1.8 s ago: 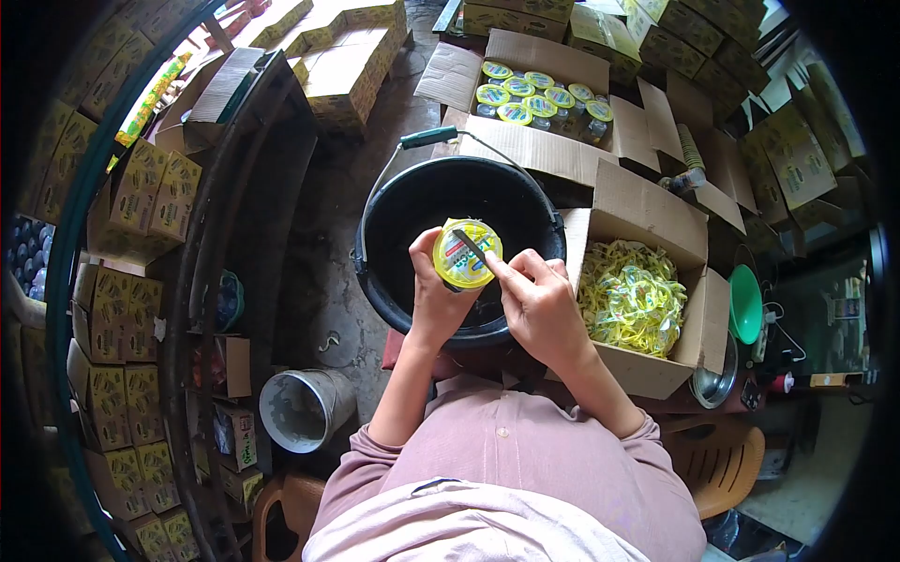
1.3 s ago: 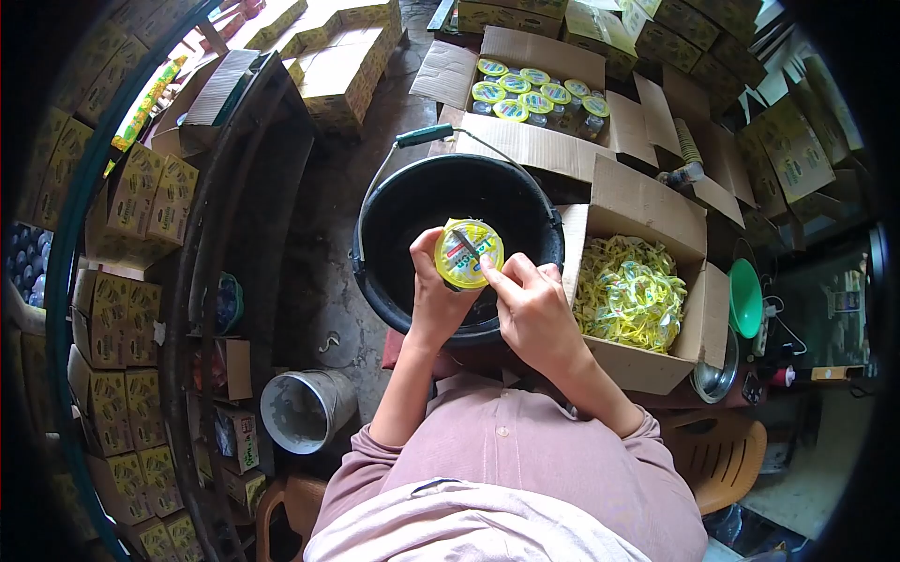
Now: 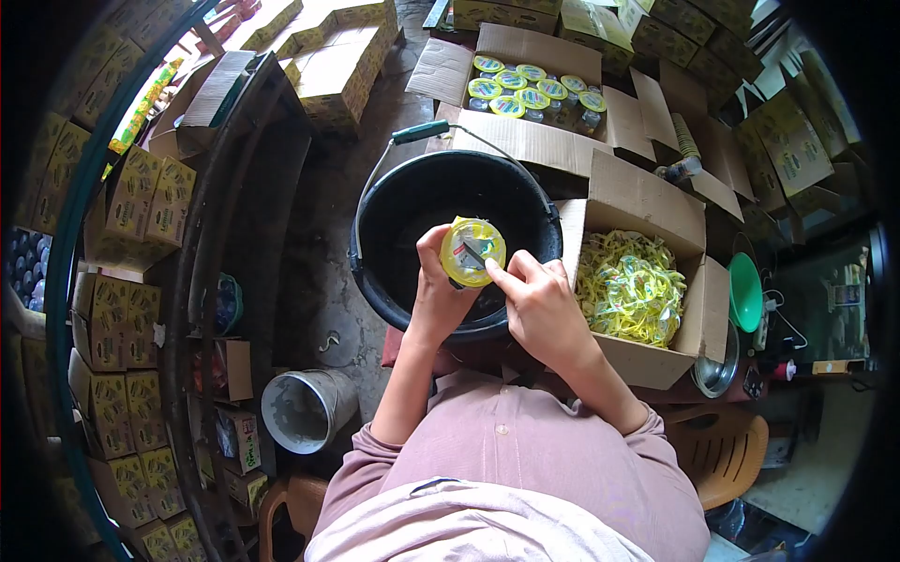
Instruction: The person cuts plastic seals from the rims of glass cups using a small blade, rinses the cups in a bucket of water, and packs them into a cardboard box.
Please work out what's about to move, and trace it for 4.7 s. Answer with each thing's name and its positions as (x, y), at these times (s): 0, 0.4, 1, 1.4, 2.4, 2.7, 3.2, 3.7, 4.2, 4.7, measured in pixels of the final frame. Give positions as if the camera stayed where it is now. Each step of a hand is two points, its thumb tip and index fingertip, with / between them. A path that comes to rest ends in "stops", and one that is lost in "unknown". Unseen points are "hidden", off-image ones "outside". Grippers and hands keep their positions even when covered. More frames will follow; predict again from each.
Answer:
clear plastic cup with yellow rim: (471, 256) (464, 250) (451, 269) (440, 267) (446, 298) (443, 300) (439, 297) (443, 300) (614, 264) (659, 283)
small metal blade: (477, 256) (513, 277) (607, 321) (637, 337) (729, 337) (739, 320) (728, 318) (729, 315) (710, 299) (698, 292)
left hand: (491, 271)/(448, 228) (484, 267)/(444, 223) (473, 277)/(479, 230) (457, 270)/(482, 234) (456, 319)/(432, 289) (456, 321)/(424, 295) (455, 308)/(425, 282) (465, 300)/(427, 287) (617, 259)/(617, 230) (659, 310)/(660, 253)
right hand: (516, 300)/(493, 265) (547, 316)/(529, 285) (619, 348)/(619, 322) (647, 363)/(650, 339) (721, 356)/(728, 344) (730, 336)/(739, 325) (722, 336)/(729, 324) (722, 333)/(729, 321) (698, 312)/(705, 297) (716, 302)/(717, 291)

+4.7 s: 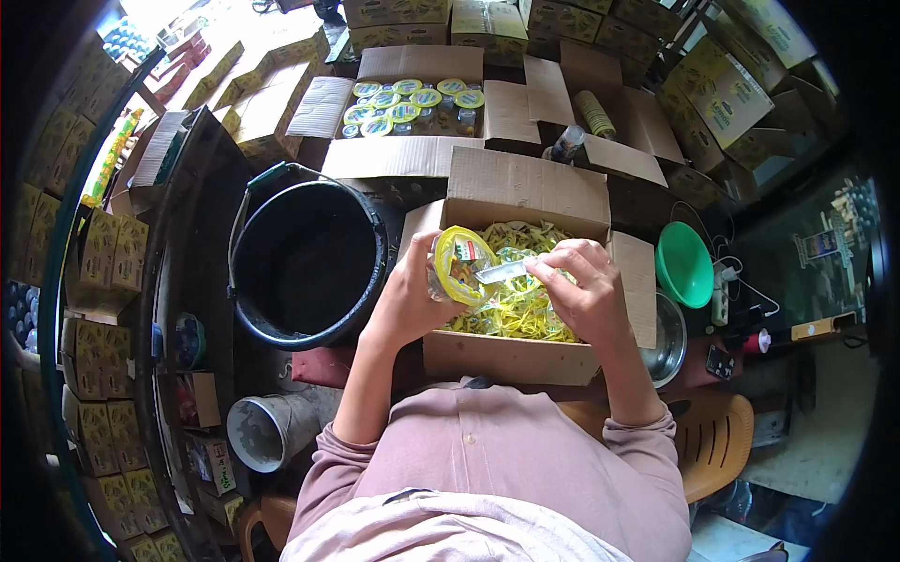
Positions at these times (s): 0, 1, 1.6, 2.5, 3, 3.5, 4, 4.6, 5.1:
clear plastic cup with yellow rim: (454, 270) (478, 265) (490, 272) (495, 298) (503, 280) (502, 300) (489, 269) (504, 279) (499, 271)
small metal blade: (506, 271) (503, 265) (518, 265) (523, 268) (520, 269) (523, 271) (523, 261) (517, 266) (525, 260)
left hand: (469, 299)/(444, 237) (488, 296)/(464, 232) (504, 302)/(497, 252) (501, 313)/(514, 271) (510, 303)/(503, 256) (513, 333)/(522, 291) (497, 297)/(478, 243) (508, 304)/(493, 252) (507, 297)/(494, 246)
right hand: (544, 278)/(534, 265) (534, 274)/(525, 257) (545, 273)/(527, 247) (544, 271)/(529, 242) (550, 268)/(531, 241) (550, 270)/(535, 243) (555, 269)/(542, 232) (546, 265)/(531, 232) (557, 274)/(540, 242)

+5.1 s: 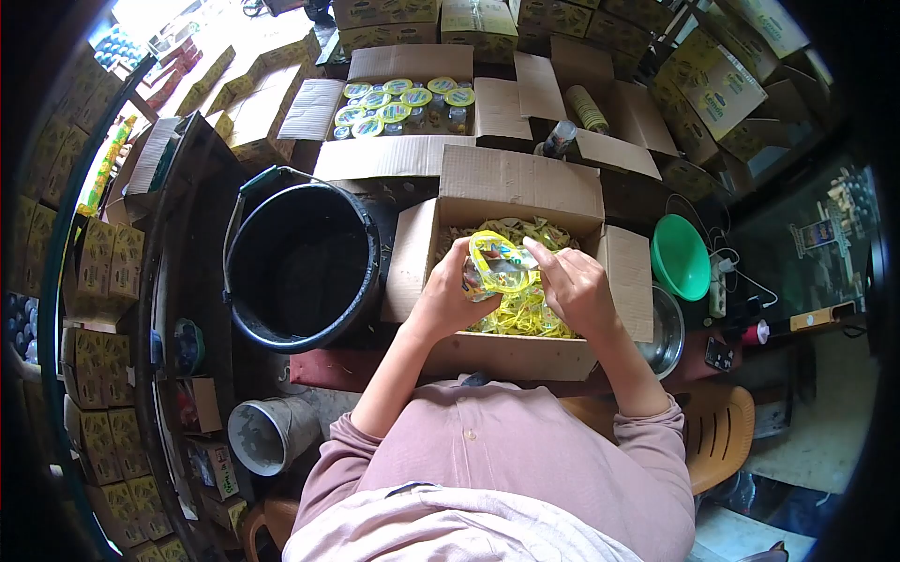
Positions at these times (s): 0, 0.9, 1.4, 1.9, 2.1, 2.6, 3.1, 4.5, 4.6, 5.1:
clear plastic cup with yellow rim: (491, 268) (476, 284) (476, 279) (456, 267) (464, 274) (471, 284) (473, 278) (493, 294) (491, 293) (485, 291)
small metal blade: (516, 257) (557, 288) (516, 271) (543, 266) (529, 284) (527, 271) (514, 279) (504, 276) (502, 278) (509, 264)
left hand: (499, 294)/(484, 243) (483, 293)/(463, 251) (476, 295)/(465, 243) (469, 299)/(442, 246) (479, 299)/(449, 250) (486, 299)/(454, 251) (476, 302)/(455, 249) (499, 333)/(505, 264) (498, 331)/(512, 269) (486, 313)/(505, 264)
right hand: (549, 270)/(530, 238) (577, 286)/(567, 269) (560, 294)/(548, 273) (583, 283)/(572, 269) (575, 297)/(563, 285) (569, 295)/(560, 276) (546, 298)/(535, 283) (529, 285)/(526, 277) (530, 283)/(529, 275) (533, 267)/(527, 256)

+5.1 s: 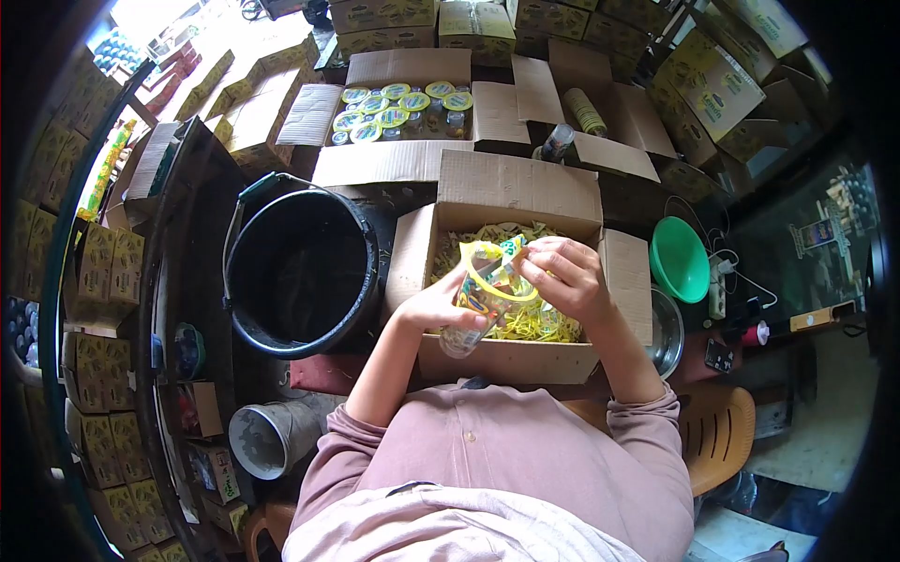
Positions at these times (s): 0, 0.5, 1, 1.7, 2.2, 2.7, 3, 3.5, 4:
clear plastic cup with yellow rim: (482, 298) (493, 279) (493, 294) (484, 309) (480, 305) (489, 299) (489, 302) (490, 308) (490, 312)
small metal blade: (506, 271) (501, 272) (507, 283) (511, 272) (526, 269) (515, 282) (517, 287) stops
left hand: (483, 320)/(502, 271) (509, 305)/(492, 257) (507, 329)/(511, 270) (481, 339)/(518, 307) (479, 331)/(502, 282) (503, 339)/(509, 272) (505, 337)/(512, 275) (501, 344)/(512, 282) (497, 345)/(522, 287)
right hand: (530, 274)/(524, 263) (534, 273)/(528, 265) (533, 286)/(529, 276) (534, 260)/(536, 264) (551, 271)/(546, 263) (548, 288)/(538, 274) (545, 290)/(538, 277) (541, 293)/(534, 283) (537, 287)/(526, 277)

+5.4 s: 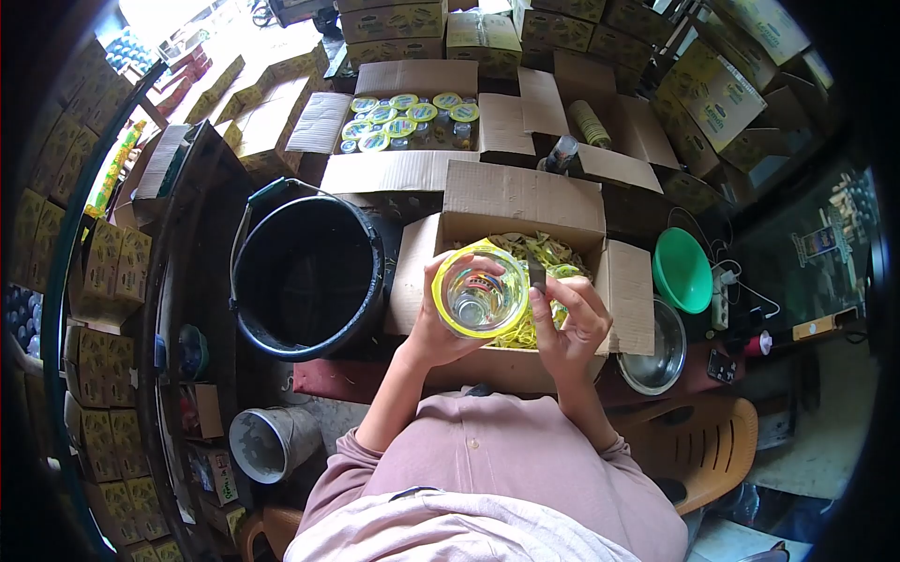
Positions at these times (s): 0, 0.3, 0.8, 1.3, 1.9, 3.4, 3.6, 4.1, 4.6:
clear plastic cup with yellow rim: (478, 292) (480, 293) (490, 300) (483, 280) (494, 289) (504, 305) (500, 301) (502, 303) (495, 290)
left hand: (506, 330)/(470, 254) (506, 330)/(477, 257) (506, 338)/(493, 266) (503, 321)/(476, 251) (515, 326)/(493, 255) (513, 346)/(512, 274) (507, 343)/(503, 273) (503, 342)/(504, 273) (517, 333)/(495, 263)

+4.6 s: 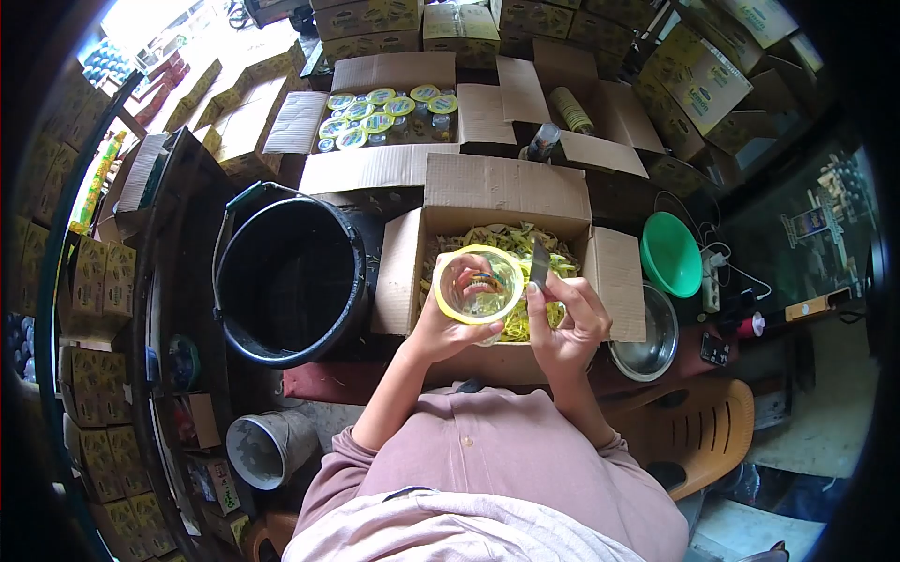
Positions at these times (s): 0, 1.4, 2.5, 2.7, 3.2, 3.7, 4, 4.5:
small metal blade: (539, 267) (540, 272) (533, 279) (530, 272) (526, 274) (523, 279) (533, 277) (524, 285)
left hand: (504, 330)/(477, 259) (504, 341)/(475, 262) (502, 331)/(484, 260) (496, 335)/(480, 265) (489, 337)/(480, 268) (494, 346)/(482, 273) (495, 344)/(486, 276) (509, 332)/(485, 262)
right hand: (533, 291)/(541, 269) (530, 302)/(540, 286) (527, 304)/(535, 280) (526, 299)/(532, 284) (524, 299)/(528, 277) (520, 307)/(525, 283) (525, 305)/(534, 292) (519, 310)/(526, 295)

